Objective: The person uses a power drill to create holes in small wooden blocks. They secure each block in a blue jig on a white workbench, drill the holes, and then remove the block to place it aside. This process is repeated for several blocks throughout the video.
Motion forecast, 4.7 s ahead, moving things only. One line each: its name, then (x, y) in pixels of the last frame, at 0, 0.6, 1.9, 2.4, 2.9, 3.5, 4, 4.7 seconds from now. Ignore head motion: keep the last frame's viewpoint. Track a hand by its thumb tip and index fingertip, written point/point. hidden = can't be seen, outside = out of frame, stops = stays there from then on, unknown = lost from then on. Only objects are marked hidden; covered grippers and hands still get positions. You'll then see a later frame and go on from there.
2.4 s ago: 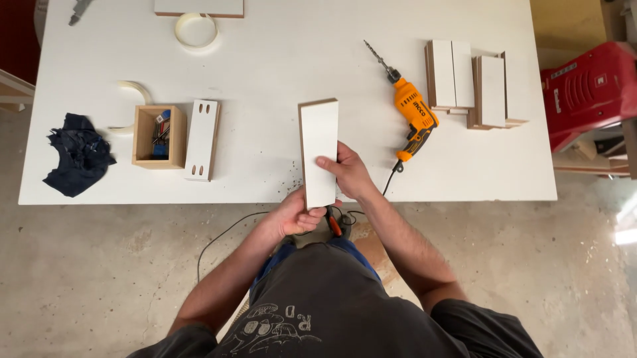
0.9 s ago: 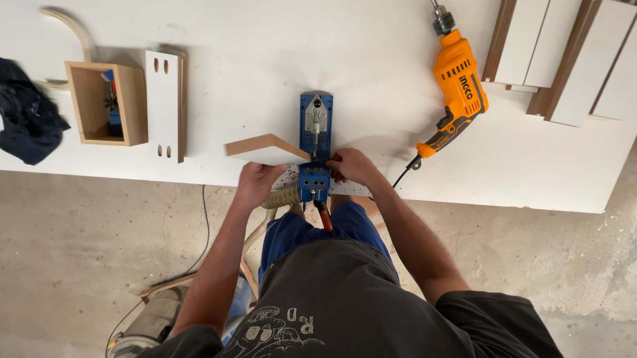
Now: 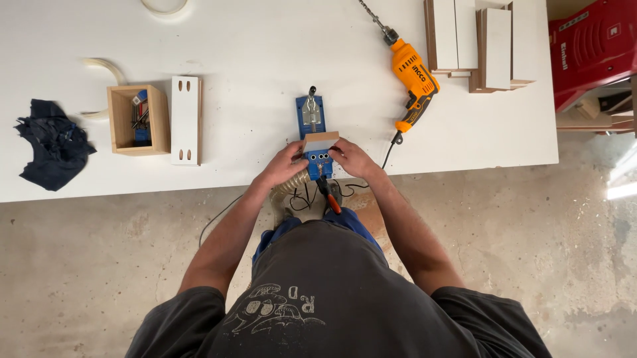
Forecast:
orange corded power drill: (412, 74) (412, 74) (412, 74) (412, 74) (412, 74) (412, 74) (415, 73) (459, 101)
black-tipped toggle clamp lever of the blue jig: (313, 94) (313, 94) (313, 94) (310, 97) (308, 98) (310, 109) (314, 114) (314, 114)
left hand: (309, 163)/(306, 146) (318, 183)/(305, 148) (321, 182)/(311, 148) (319, 182)/(310, 148) (318, 180)/(311, 147) (319, 180)/(311, 147) (320, 155)/(319, 144) (325, 172)/(308, 140)
right hand: (329, 151)/(331, 150) (323, 162)/(327, 154) (329, 121)/(327, 103) (302, 92)/(304, 94) (299, 91)/(302, 104) (301, 119)/(293, 109) (413, 105)/(404, 113) (459, 147)/(448, 138)

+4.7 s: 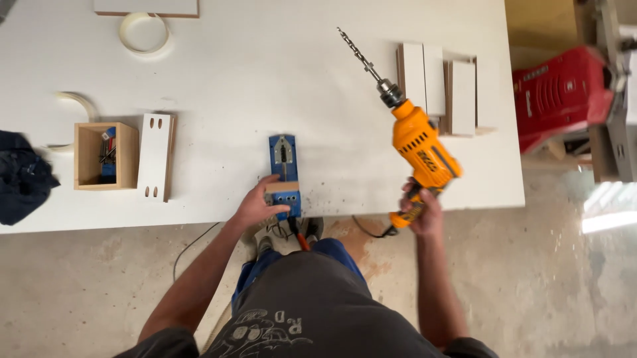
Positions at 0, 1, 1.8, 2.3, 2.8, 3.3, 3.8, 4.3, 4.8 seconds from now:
small white laminated wooden board: (282, 187) (292, 178) (296, 177) (297, 177) (302, 177) (302, 184) (301, 182) (302, 176) (298, 177)
orange corded power drill: (420, 147) (333, 293) (301, 269) (294, 257) (295, 241) (304, 237) (295, 232) (294, 239) (316, 263)
right hand: (421, 191)/(411, 181) (363, 354)/(376, 355) (336, 327)/(346, 304) (327, 311)/(342, 307) (325, 290)/(344, 290) (335, 288)/(350, 281) (326, 280)/(340, 269) (333, 284)/(341, 262) (360, 320)/(364, 296)

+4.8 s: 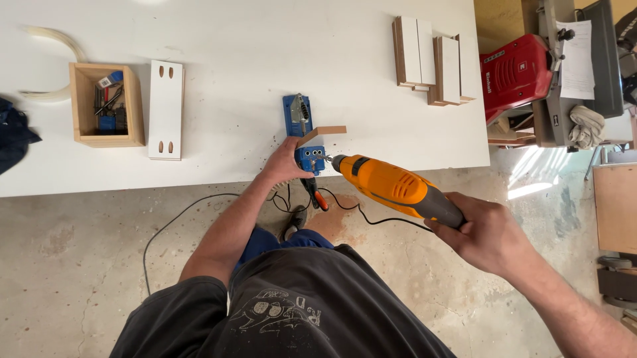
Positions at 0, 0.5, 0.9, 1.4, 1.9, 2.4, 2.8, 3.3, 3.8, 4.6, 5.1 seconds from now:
small white laminated wooden board: (320, 133) (321, 132) (321, 132) (322, 133) (322, 140) (321, 140) (321, 132) (319, 132) (312, 134) (301, 140) (307, 141)
orange corded power drill: (390, 186) (388, 180) (382, 177) (373, 174) (368, 179) (360, 175) (360, 168) (432, 185) (431, 141) (383, 89) (384, 90)
left hand: (314, 177)/(303, 143) (313, 176)/(303, 142) (315, 175)/(303, 141) (315, 175)/(303, 140) (314, 173)/(303, 139) (314, 172)/(302, 139) (315, 174)/(302, 139) (313, 175)/(301, 140) (313, 177)/(299, 142) (318, 176)/(300, 142) (315, 148)/(308, 135)
right hand: (437, 226)/(436, 209) (433, 220)/(433, 206) (425, 218)/(425, 203) (408, 213)/(412, 196) (402, 215)/(406, 197) (393, 210)/(397, 192) (398, 201)/(397, 179) (481, 229)/(485, 212) (439, 170)/(431, 165) (394, 110)/(387, 106) (386, 106)/(387, 113)

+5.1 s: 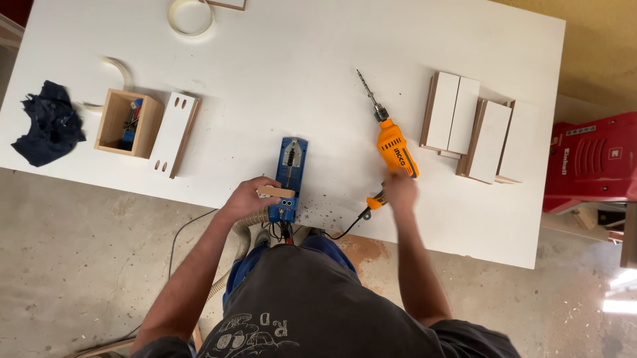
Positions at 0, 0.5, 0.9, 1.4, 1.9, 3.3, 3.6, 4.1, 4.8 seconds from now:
small white laminated wooden board: (276, 192) (275, 190) (278, 188) (197, 178) (211, 223) (284, 187) stops
black-tipped toggle clamp lever of the blue jig: (292, 156) (289, 153) (293, 141) stops
left hand: (281, 201)/(280, 186) (277, 198)/(280, 186) (276, 197)/(278, 185) (189, 184)/(195, 185) (206, 235)/(197, 215) (280, 195)/(280, 187) (275, 205)/(279, 189) (275, 228)/(276, 190) (276, 227)/(276, 189)
right hand: (389, 171)/(392, 178) (280, 155)/(288, 151) (284, 145)/(291, 146) (261, 199)/(256, 189) (212, 233)/(221, 223) (294, 204)/(295, 195) (295, 207)/(297, 193) (285, 209)/(294, 197) (285, 210)/(290, 198)

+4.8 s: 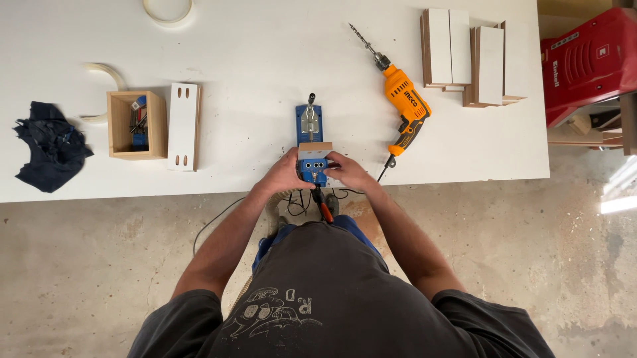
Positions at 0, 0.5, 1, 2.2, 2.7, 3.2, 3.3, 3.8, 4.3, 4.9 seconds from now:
orange corded power drill: (405, 96) (405, 96) (405, 96) (404, 96) (411, 109) (483, 258) (454, 284) (380, 248) (363, 225) (341, 214)
black-tipped toggle clamp lever of the blue jig: (312, 100) (310, 102) (309, 101) (310, 121) stops
right hand: (321, 169)/(321, 159) (304, 105)/(311, 90) (298, 98)/(304, 101) (408, 121)/(401, 127) (417, 135)/(406, 136) (479, 314)/(489, 279) (471, 346)/(474, 330) (413, 302)/(427, 305) (393, 278)/(411, 278) (376, 263)/(389, 256)

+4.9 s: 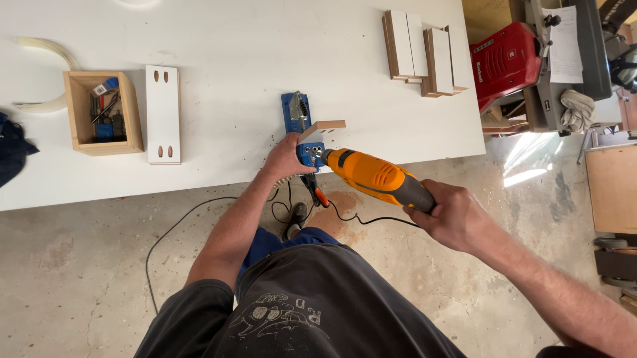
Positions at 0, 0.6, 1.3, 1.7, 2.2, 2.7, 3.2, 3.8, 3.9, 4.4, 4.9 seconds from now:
orange corded power drill: (374, 177) (357, 165) (353, 163) (351, 161) (384, 170) (395, 172) (390, 169) (375, 166) (371, 163) (365, 162) (360, 158)
right hand: (412, 215)/(421, 208) (397, 203)/(406, 199) (389, 201)/(397, 192) (391, 195)/(395, 186) (431, 206)/(432, 195) (437, 207)/(445, 205) (434, 203)/(435, 193) (412, 203)/(420, 194) (410, 199)/(415, 191) (404, 201)/(410, 191) (398, 190)/(398, 176)

